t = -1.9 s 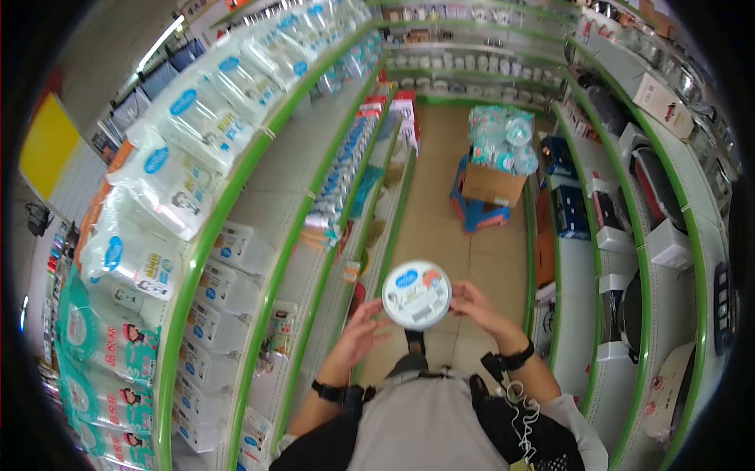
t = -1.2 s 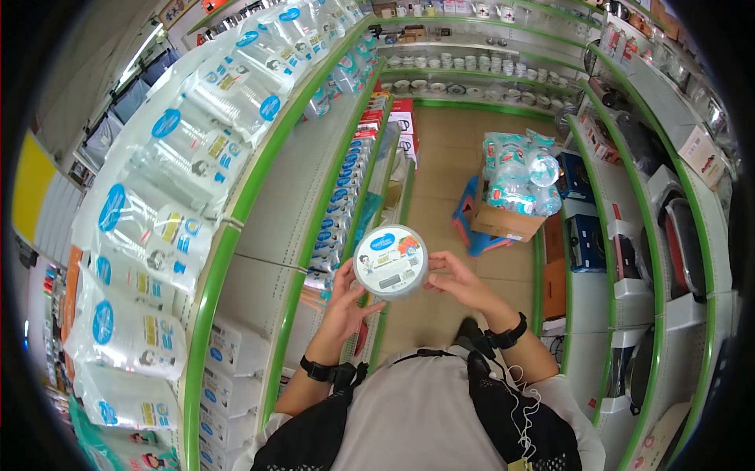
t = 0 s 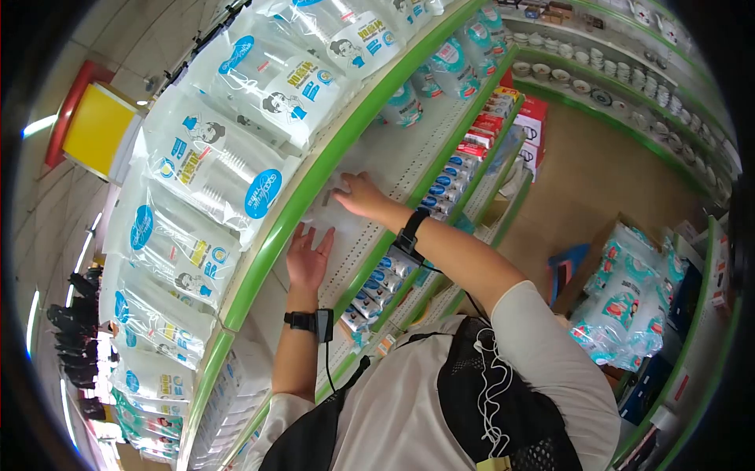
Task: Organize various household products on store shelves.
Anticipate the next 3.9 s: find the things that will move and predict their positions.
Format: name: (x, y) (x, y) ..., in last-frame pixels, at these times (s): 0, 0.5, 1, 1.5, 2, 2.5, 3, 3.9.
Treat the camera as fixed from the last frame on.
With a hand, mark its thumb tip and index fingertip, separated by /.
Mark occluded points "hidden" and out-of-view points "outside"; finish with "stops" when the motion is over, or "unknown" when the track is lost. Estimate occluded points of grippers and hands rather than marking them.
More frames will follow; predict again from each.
left hand: (305, 234)/(303, 219) (288, 210)/(289, 200) (321, 343)/(321, 327) outside outside outside outside outside
right hand: (332, 193)/(344, 174) (320, 198)/(322, 174) (358, 300)/(347, 279) outside/(306, 466) outside outside outside outside

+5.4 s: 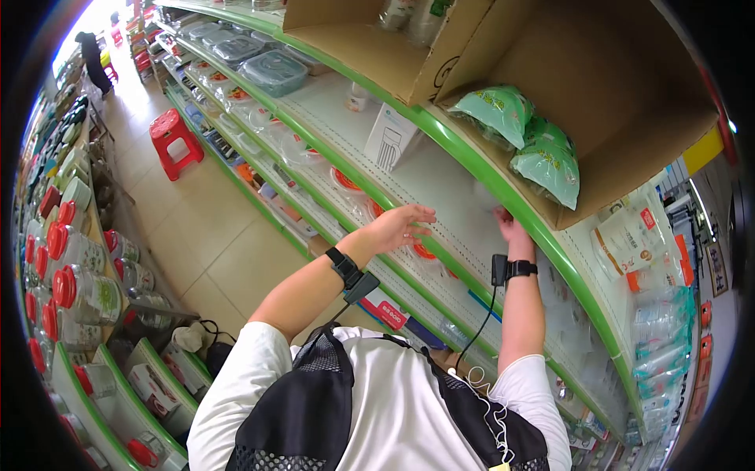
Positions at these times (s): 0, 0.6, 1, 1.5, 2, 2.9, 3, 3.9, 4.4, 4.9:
round clear plastic tub with white label: (490, 197) (471, 233) (509, 293) (542, 439) outside outside outside (625, 448) (634, 422) (637, 411)
left hand: (421, 208)/(434, 211) (437, 219)/(444, 203) (478, 278)/(485, 261) (531, 420)/(533, 412) (556, 459)/(556, 456) outside outside (626, 442)/(627, 438) (636, 422)/(637, 414) (639, 411)/(631, 407)
right hand: (516, 199)/(511, 199) (488, 258)/(492, 244) (518, 317)/(520, 301) (531, 451)/(528, 443) outside outside outside (620, 456)/(618, 454) (633, 427)/(633, 424) (633, 421)/(635, 414)

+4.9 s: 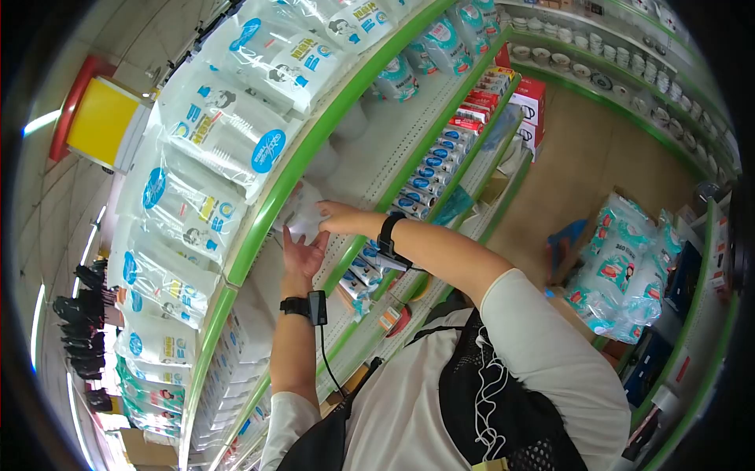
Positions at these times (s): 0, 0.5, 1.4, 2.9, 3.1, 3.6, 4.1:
left hand: (285, 222)/(305, 232) (277, 207)/(291, 206) (293, 352)/(300, 338) outside outside outside outside
right hand: (320, 226)/(314, 204) (316, 172)/(316, 151) (360, 267)/(351, 258) outside outside outside outside

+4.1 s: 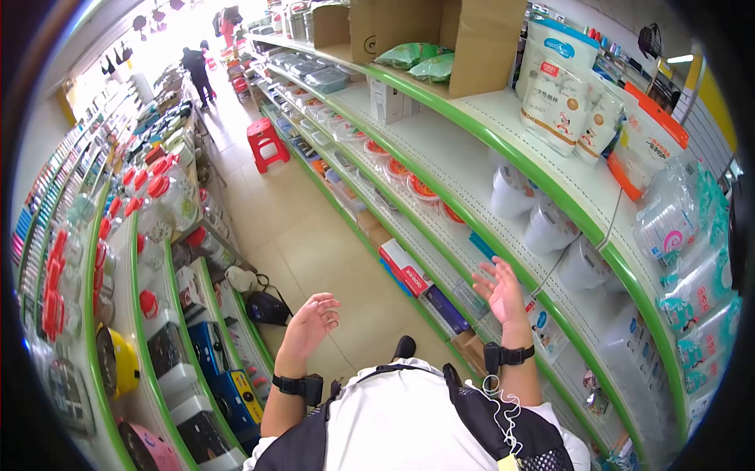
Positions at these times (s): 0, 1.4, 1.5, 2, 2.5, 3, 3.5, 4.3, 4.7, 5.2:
round clear plastic tub with white label: (513, 191) (429, 202) (430, 202) (436, 199) (421, 192) (415, 204) (479, 303) outside outside outside
round clear plastic tub with white label: (547, 227) (547, 227) (547, 227) (547, 227) (527, 223) (467, 236) (505, 371) outside outside hidden
left hand: (315, 300)/(329, 293) (397, 146)/(416, 161) (399, 148)/(419, 163) (413, 149)/(430, 162) (391, 144)/(407, 150) (388, 153)/(406, 167) (478, 266)/(494, 281) outside outside unknown
right hand: (499, 263)/(494, 257) (428, 170)/(436, 173) (433, 171)/(440, 174) (552, 199)/(551, 220) (534, 207)/(531, 211) (469, 217)/(473, 215) (510, 396)/(519, 385) outside unknown

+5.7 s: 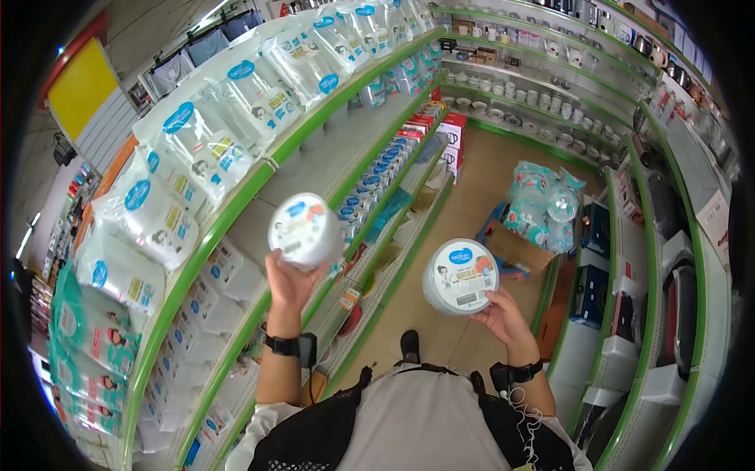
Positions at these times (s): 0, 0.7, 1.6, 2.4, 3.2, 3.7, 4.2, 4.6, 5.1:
round clear plastic tub with white label: (460, 277) (444, 181) (398, 140) (335, 148) (345, 147) (374, 116) stops
left hand: (277, 245)/(299, 230) (279, 208)/(265, 205) (362, 142)/(366, 142) (311, 144)/(313, 142) (328, 136)/(325, 135) (360, 104)/(359, 106) (360, 116)/(359, 115) (342, 264)/(336, 254) outside
right hand: (490, 287)/(480, 279) (470, 176)/(462, 173) (427, 118)/(416, 122) (351, 120)/(346, 124) (358, 113)/(353, 118) (384, 88)/(383, 93) (394, 95)/(391, 96) (378, 161)/(373, 163) (349, 386)/(348, 391)

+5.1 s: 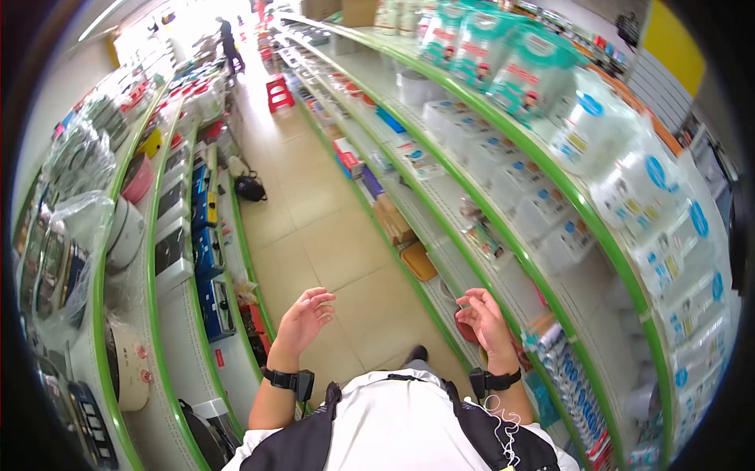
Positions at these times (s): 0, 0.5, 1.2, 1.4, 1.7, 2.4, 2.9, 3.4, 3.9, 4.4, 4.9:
round clear plastic tub with white label: (414, 88) (414, 88) (414, 88) (414, 88) (414, 88) (406, 86) (349, 93) (349, 132) (337, 206) (394, 293) (453, 377)
left hand: (308, 298)/(323, 287) (236, 224)/(246, 214) (227, 137)/(235, 133) (239, 117)/(247, 115) (256, 103)/(264, 101) (297, 70)/(303, 71) (318, 59)/(330, 64) (327, 78)/(339, 89) (326, 136)/(334, 155) (409, 214)/(411, 240) (487, 315)/(484, 342)
right hand: (475, 295)/(468, 291) (361, 167)/(357, 167) (330, 102)/(330, 104) (341, 91)/(342, 93) (379, 78)/(384, 83) (399, 67)/(403, 72) (339, 69)/(350, 74) (332, 106)/(347, 118) (310, 187)/(329, 203) (372, 282)/(388, 302) (445, 391)/(451, 399)

